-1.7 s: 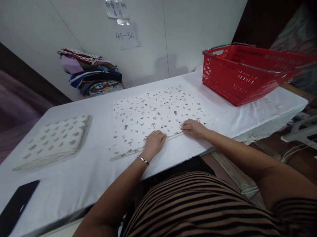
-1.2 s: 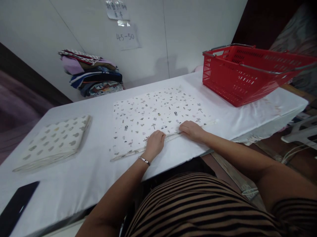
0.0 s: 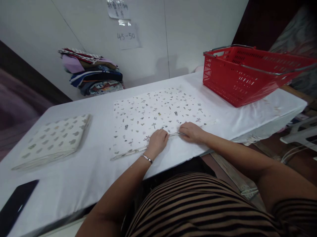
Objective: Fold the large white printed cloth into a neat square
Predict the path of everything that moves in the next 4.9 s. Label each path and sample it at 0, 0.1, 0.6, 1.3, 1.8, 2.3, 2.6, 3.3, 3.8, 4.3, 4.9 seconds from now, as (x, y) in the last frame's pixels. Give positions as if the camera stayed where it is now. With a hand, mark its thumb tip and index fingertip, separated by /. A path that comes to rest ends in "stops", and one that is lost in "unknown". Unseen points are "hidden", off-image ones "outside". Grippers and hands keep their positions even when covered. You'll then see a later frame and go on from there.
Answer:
left hand: (168, 135)/(167, 137) (168, 135)/(167, 137) (170, 136)/(169, 136) (171, 137)/(171, 140) (172, 138)/(172, 140) (168, 141)/(168, 139) (162, 141)/(165, 139) (170, 139)/(171, 140) (171, 143)/(172, 142) unknown
right hand: (181, 135)/(180, 134) (181, 134)/(180, 133) (180, 132)/(179, 133) (178, 132)/(177, 133) (179, 138)/(177, 135) (179, 135)/(178, 135) (180, 134)/(178, 135) (177, 133)/(175, 133) (154, 116)/(154, 110) (146, 105)/(149, 101) (140, 101)/(143, 97)

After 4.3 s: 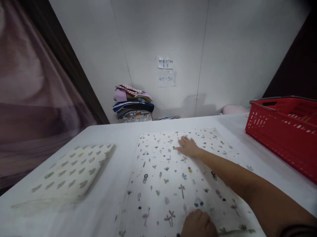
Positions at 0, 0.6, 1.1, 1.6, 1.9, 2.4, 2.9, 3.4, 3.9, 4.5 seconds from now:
large white printed cloth: (182, 169) (181, 169) (182, 168) (180, 166) (180, 168) (180, 167) (178, 167) (181, 169) (186, 176) (186, 176)
right hand: (176, 147)/(178, 140) (168, 139)/(172, 133) (165, 142)/(167, 136) (189, 137)/(191, 132) (177, 138)/(179, 133) (180, 137)/(181, 132) (205, 136)/(208, 131) (222, 162)/(219, 153) (304, 230)/(277, 201) (290, 216)/(267, 201)

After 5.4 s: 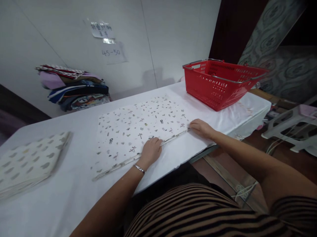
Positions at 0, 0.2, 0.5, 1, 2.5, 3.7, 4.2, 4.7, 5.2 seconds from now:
left hand: (159, 146)/(163, 143) (163, 145)/(164, 143) (167, 141)/(167, 141) (166, 137)/(167, 141) (169, 135)/(170, 137) (170, 139)/(172, 140) (172, 139)/(172, 140) stops
right hand: (192, 129)/(187, 128) (187, 130)/(184, 131) (187, 130)/(184, 131) (187, 128)/(186, 130) (186, 130)/(187, 132) (189, 129)/(185, 129) (194, 127)/(191, 128) (196, 123)/(199, 126) (196, 126)/(200, 126)

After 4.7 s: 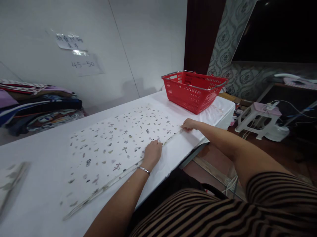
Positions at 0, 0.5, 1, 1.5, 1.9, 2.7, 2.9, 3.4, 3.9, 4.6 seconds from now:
left hand: (160, 146)/(160, 148) (160, 146)/(160, 148) (160, 147)/(161, 148) (159, 148)/(161, 148) (159, 148)/(160, 149) (159, 148)/(161, 149) (160, 149)/(161, 150) (159, 150)/(161, 149) (148, 159)/(148, 159) (129, 169)/(130, 171)

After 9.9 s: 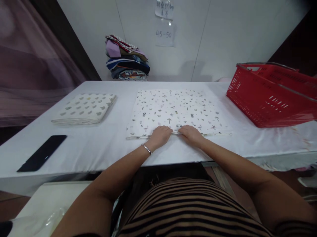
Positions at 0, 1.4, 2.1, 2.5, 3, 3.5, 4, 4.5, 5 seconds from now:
left hand: (170, 133)/(171, 133) (171, 137)/(171, 139) (157, 137)/(160, 139) (156, 140)/(159, 140) (156, 139)/(159, 138) (146, 139)/(149, 140) (145, 141)/(148, 142) (145, 142)/(146, 143) (137, 142)/(139, 141)
right hand: (180, 136)/(179, 134) (179, 138)/(178, 137) (180, 137)/(179, 136) (179, 139)/(178, 138) (165, 138)/(164, 137) (165, 138)/(163, 136) (161, 139)/(158, 137) (154, 143)/(154, 139) (153, 139)/(154, 140)

